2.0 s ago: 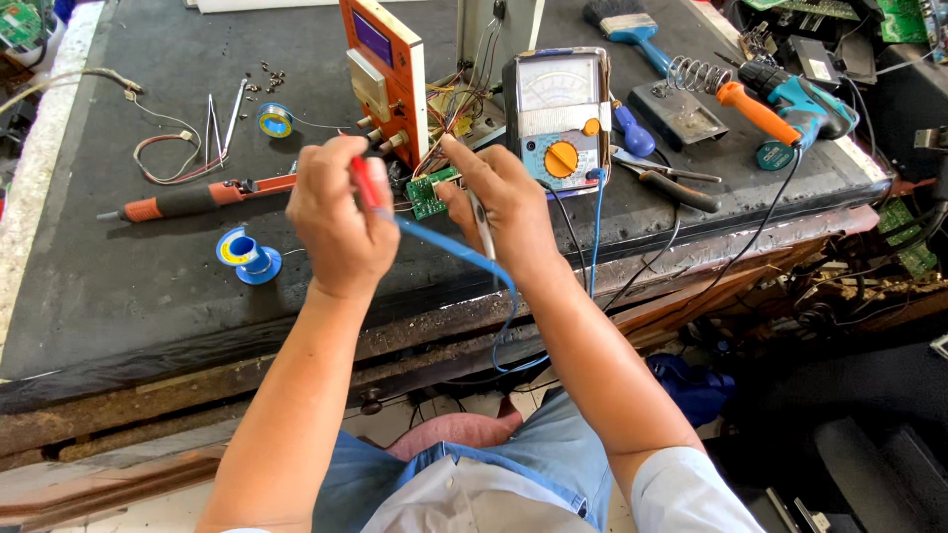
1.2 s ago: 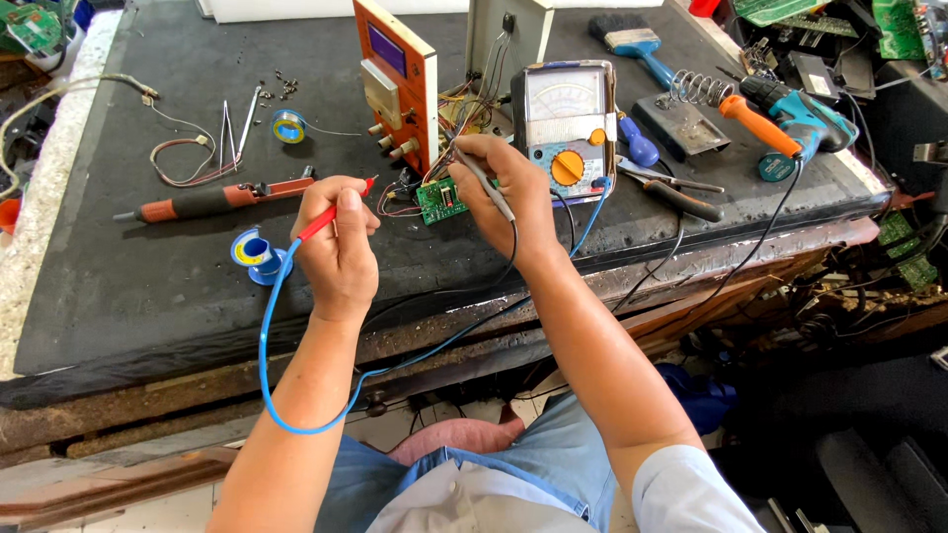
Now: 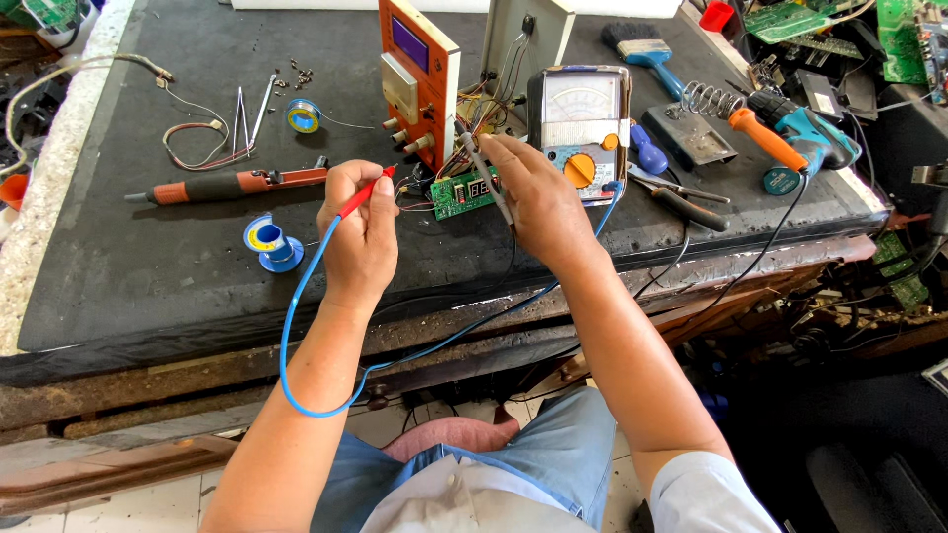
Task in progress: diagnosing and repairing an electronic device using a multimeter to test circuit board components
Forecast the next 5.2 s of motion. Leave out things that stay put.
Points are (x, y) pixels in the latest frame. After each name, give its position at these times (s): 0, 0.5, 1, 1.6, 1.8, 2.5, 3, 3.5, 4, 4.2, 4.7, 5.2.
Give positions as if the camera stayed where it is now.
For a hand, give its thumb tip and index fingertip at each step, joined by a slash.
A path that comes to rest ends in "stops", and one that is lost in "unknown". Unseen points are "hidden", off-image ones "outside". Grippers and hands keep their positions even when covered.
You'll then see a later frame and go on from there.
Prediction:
red test probe with blue lead: (363, 195) (376, 196) (515, 263) (558, 267) (537, 269) (491, 291) (445, 268) (372, 181) (385, 168) (385, 171) (385, 166) (389, 162)
left hand: (375, 179)/(377, 171) (390, 181)/(389, 172) (470, 254)/(459, 193) (419, 150)/(406, 143) (416, 156)/(406, 146) (459, 284)/(433, 243) (412, 255)/(438, 273) (364, 196)/(358, 198) (376, 187)/(365, 164) (372, 189)/(365, 170) (375, 185)/(364, 167) (373, 181)/(375, 168)
right hand: (508, 179)/(483, 136) (520, 174)/(488, 150) (480, 244)/(478, 219) (526, 253)/(532, 238) (510, 253)/(515, 240) (462, 283)/(464, 263) (446, 259)/(438, 249) (482, 248)/(481, 223) (572, 227)/(591, 200) (586, 225)/(606, 202) (599, 224)/(615, 205) (615, 229)/(634, 213)

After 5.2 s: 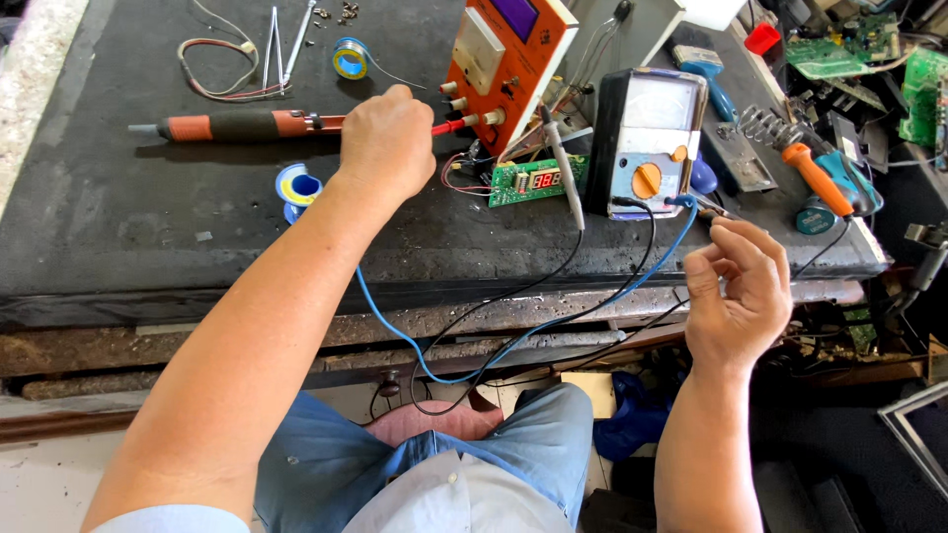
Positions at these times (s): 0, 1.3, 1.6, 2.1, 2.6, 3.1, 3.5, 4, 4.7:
red test probe with blue lead: (438, 129) (441, 131) (444, 126) (415, 111) (459, 85) (533, 32) (524, 26) (538, 34) (543, 25)
orange device front panel: (505, 62) (505, 62) (505, 62) (505, 62) (505, 62) (545, 52) (540, 38) (561, 33) (570, 24)
left hand: (418, 147)/(420, 133) (431, 139)/(427, 137) (422, 130)/(437, 120) (404, 132)/(409, 114) (481, 87)/(476, 86) (575, 53)/(540, 6) (555, 41)/outside (570, 49)/outside (570, 47)/outside
right hand: (691, 251)/(717, 238) (699, 209)/(716, 199) (691, 201)/(704, 191) (709, 202)/(716, 194) (705, 204)/(709, 197) (702, 216)/(702, 209) (691, 209)/(686, 208) (692, 237)/(683, 236) (672, 267)/(674, 254)

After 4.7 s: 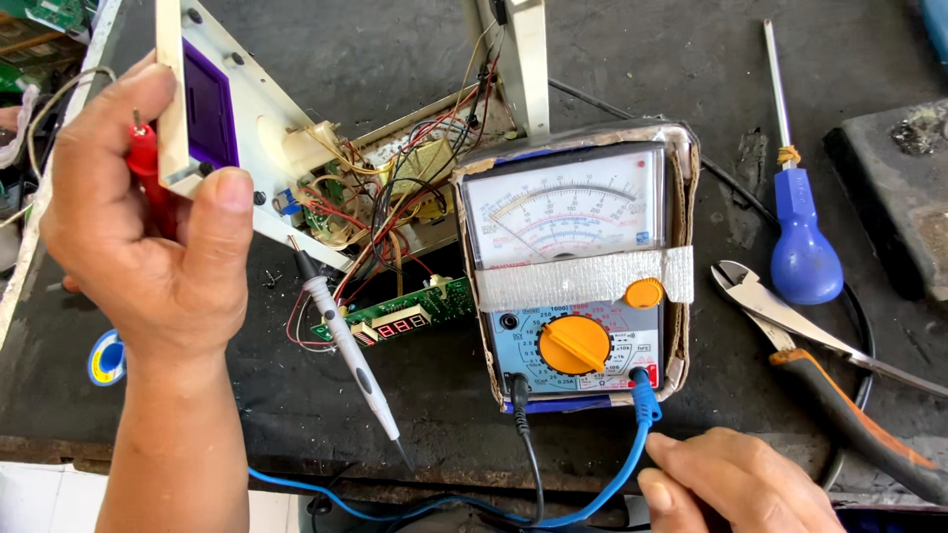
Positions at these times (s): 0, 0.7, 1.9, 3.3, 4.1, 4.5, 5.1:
red test probe with blue lead: (148, 170) (140, 181) (226, 184) (347, 272) (276, 190) (259, 144) (288, 140)
analog multimeter: (575, 269) (575, 269) (575, 269) (569, 263) (549, 282) (556, 273) (548, 278)
orange device front panel: (230, 133) (203, 141) (279, 133) stops
left hand: (230, 181)/(159, 83) (219, 183)/(150, 90) (250, 179)/(242, 202) (354, 284)/(366, 261) (297, 210)/(302, 199) (304, 131)/(287, 180) (311, 140)/(301, 166)
right hand: (646, 470)/(655, 445) (647, 451)/(653, 429) (692, 364)/(710, 371) (522, 423)/(689, 344) (470, 438)/(636, 342) (516, 458)/(670, 347) (513, 468)/(648, 354)

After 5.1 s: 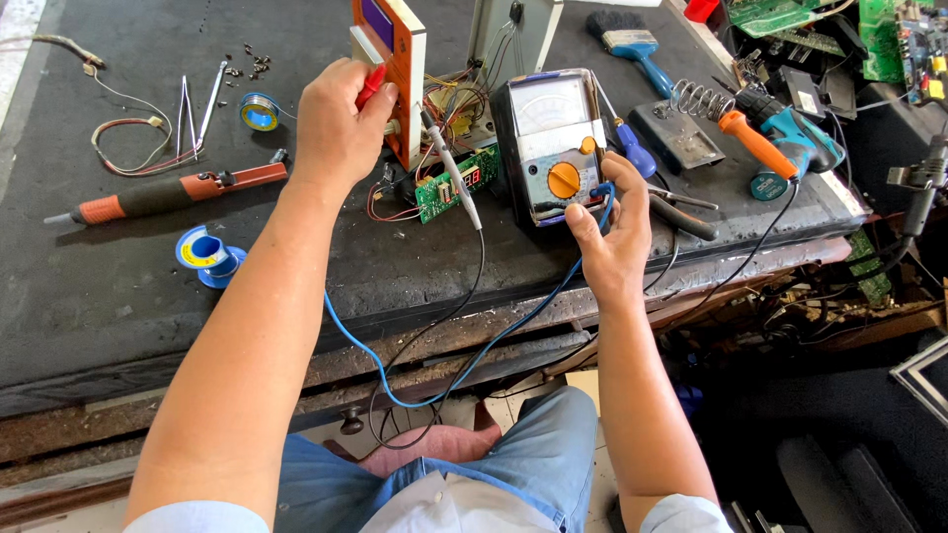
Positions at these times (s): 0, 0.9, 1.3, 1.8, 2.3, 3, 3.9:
red test probe with blue lead: (370, 86) (374, 100) (341, 80) (321, 96) (330, 80) (335, 82) (313, 70)
left hand: (387, 88)/(375, 105) (389, 107)/(385, 104) (353, 99)/(357, 101) (317, 125)/(309, 89) (337, 99)/(326, 88) (349, 98)/(342, 103) (289, 105)/(313, 80)

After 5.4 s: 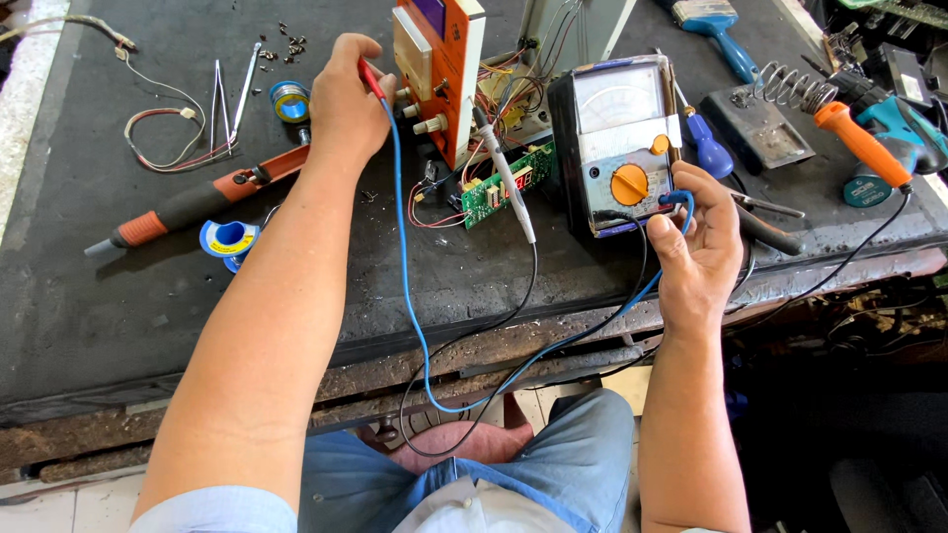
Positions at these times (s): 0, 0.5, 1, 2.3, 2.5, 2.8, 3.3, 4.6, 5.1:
red test probe with blue lead: (370, 80) (375, 87) (366, 87) (379, 80) (363, 71) (369, 82) (383, 103) (345, 60) (343, 29)
left hand: (389, 83)/(375, 56) (394, 101)/(393, 65) (370, 85)/(384, 72) (399, 87)/(384, 76) (387, 74)/(381, 70) (380, 87)/(374, 74) (389, 103)/(383, 98) (383, 73)/(389, 77) (372, 32)/(370, 52)

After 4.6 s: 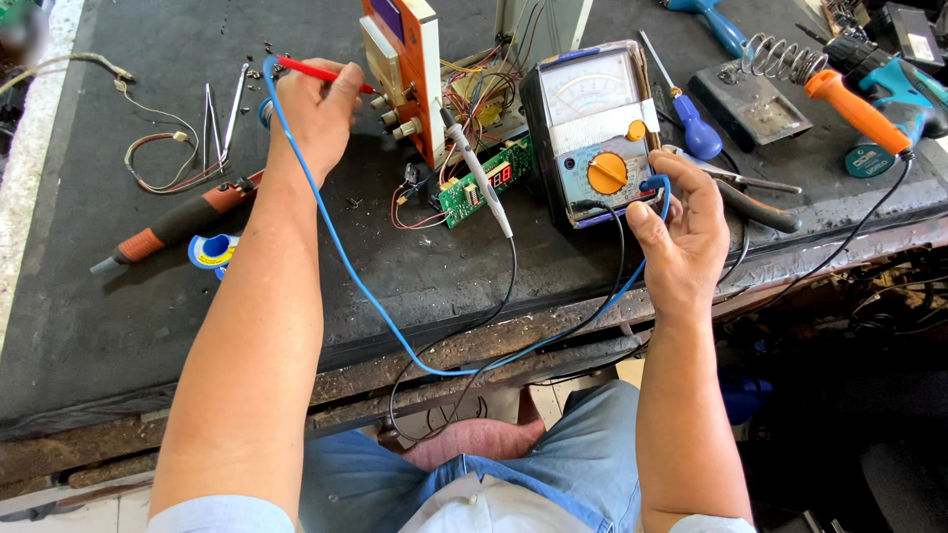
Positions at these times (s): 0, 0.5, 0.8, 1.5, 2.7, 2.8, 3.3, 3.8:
red test probe with blue lead: (323, 74) (321, 44) (329, 44) (330, 34) (335, 28) (334, 28) (331, 27) (339, 50)
analog multimeter: (595, 135) (595, 133) (594, 135) (595, 134) (592, 136) (592, 136) (574, 138) (574, 138)
left hand: (361, 83)/(368, 86) (349, 44)/(350, 64) (360, 42)/(355, 63) (374, 43)/(366, 74) (371, 42)/(357, 64) (369, 42)/(357, 65) (367, 44)/(355, 70) (369, 65)/(365, 77)
right hand: (636, 207)/(661, 163) (637, 206)/(660, 164) (636, 204)/(659, 164) (638, 208)/(665, 162) (646, 208)/(662, 162) (647, 206)/(662, 163) (621, 171)/(659, 109) (424, 160)/(425, 119)

